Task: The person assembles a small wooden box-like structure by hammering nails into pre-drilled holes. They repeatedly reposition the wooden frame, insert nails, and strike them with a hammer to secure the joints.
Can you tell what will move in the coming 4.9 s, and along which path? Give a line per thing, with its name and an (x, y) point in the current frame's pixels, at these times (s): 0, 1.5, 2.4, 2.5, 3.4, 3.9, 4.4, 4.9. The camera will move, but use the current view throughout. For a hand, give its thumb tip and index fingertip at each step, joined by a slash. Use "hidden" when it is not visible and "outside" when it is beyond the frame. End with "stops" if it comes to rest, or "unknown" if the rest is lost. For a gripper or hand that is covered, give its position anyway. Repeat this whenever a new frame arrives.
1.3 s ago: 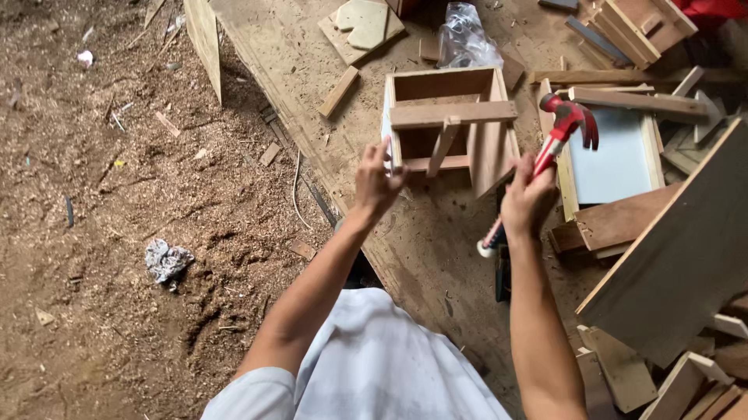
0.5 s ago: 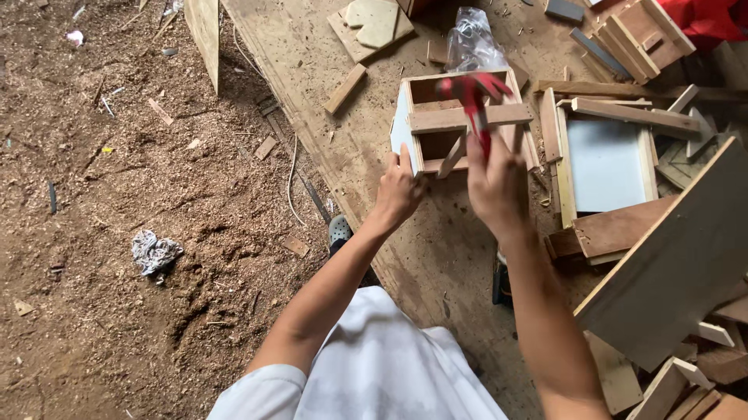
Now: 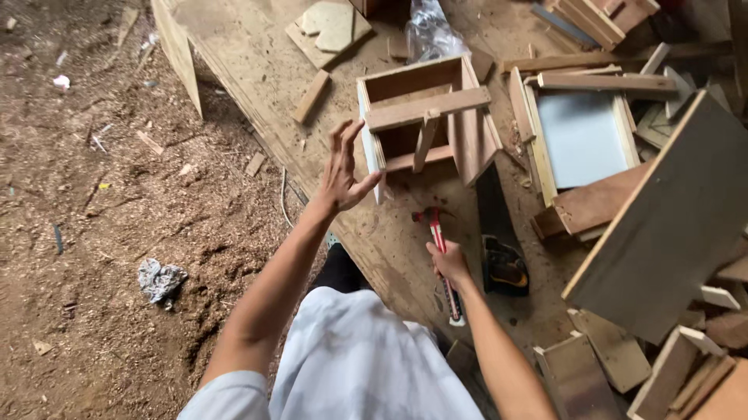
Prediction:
red claw hammer: (442, 257) (446, 224) (446, 224) (446, 224) (446, 224) (446, 224) (446, 224) (463, 239)
clear plastic bag: (434, 31) (456, 68) (482, 56) stops
small square wood block: (397, 48) hidden (395, 74) (391, 71) (400, 47) stops
small metal nail: hidden hidden hidden hidden hidden (408, 132) (396, 131) (396, 145)
left hand: (382, 171)/(359, 122) (434, 102)/(448, 103) (394, 104)/(387, 83) (391, 102)/(386, 83) (385, 128)/(405, 125) (398, 144)/(409, 126) (390, 142)/(395, 136) (389, 152)/(392, 148)
right hand: (430, 243)/(433, 253) (475, 102)/(469, 98) (424, 129)/(424, 128) (424, 129)/(422, 132) (446, 105)/(444, 99) (411, 140)/(411, 134) (443, 159)/(445, 153) (453, 252)/(469, 241)

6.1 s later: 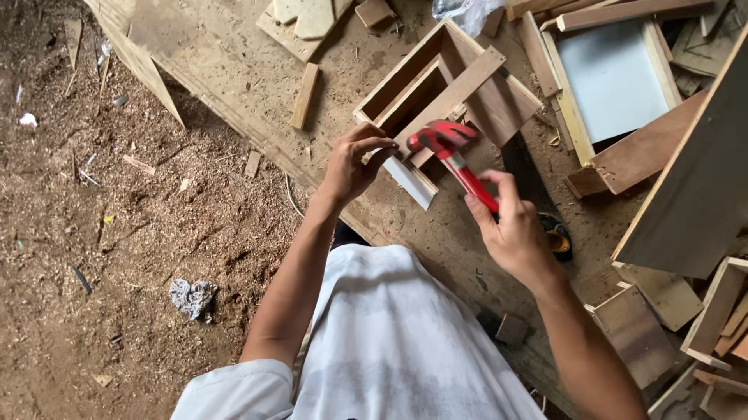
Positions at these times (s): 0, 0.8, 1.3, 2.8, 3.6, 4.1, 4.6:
red claw hammer: (476, 187) (450, 176) (448, 175) (490, 214) (505, 243) (506, 235) (523, 198)
small metal nail: (397, 147) (394, 145) (398, 148) hidden (460, 160) (474, 169) hidden
left hand: (394, 150)/(399, 147) (395, 151)/(398, 148) (397, 152)/(399, 149) (421, 175)/(412, 149) (454, 166)/(461, 160) (466, 179)/(472, 174) (463, 176)/(468, 171)
right hand: (470, 197)/(482, 183) (451, 187)/(466, 192) (449, 190)/(465, 191) (483, 222)/(477, 232) (501, 246)/(488, 250) (500, 238)/(487, 242) (495, 191)/(504, 189)

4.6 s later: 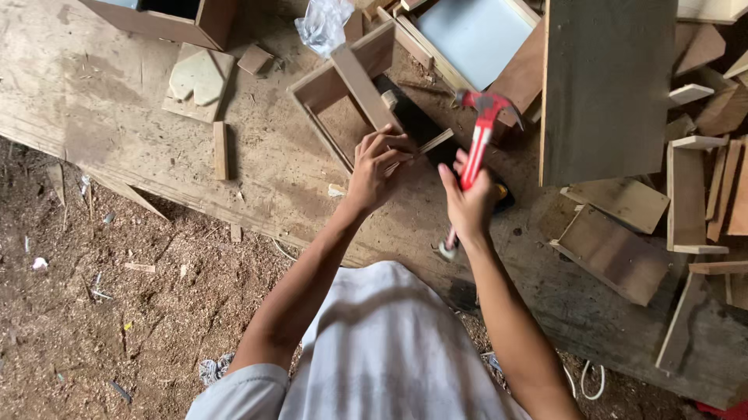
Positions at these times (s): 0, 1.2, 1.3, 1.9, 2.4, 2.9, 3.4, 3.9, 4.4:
red claw hammer: (473, 163) (446, 125) (444, 126) (478, 151) (467, 166) (464, 163) (461, 164) (461, 167) (472, 177)
small wooden box frame: (365, 103) (347, 115) (346, 114) (354, 118) (359, 117) (357, 112) (357, 109) (358, 108) (362, 100)
small metal nail: hidden (412, 139) (412, 140) (411, 144) (411, 143) (412, 140) (413, 140) (413, 140) (428, 130)
left hand: (410, 163)/(413, 157) (406, 157)/(409, 141) (406, 156)/(409, 141) (411, 150)/(408, 143) (414, 148)/(410, 140) (411, 147)/(410, 138) (414, 146)/(411, 138) (412, 145)/(410, 137) (427, 140)/(428, 132)
right hand: (445, 166)/(457, 162) (416, 141)/(431, 139) (414, 142)/(429, 140) (455, 154)/(459, 162) (451, 165)/(452, 174) (447, 164)/(449, 170) (449, 164)/(447, 173) (446, 165)/(447, 176) (466, 183)/(474, 199)

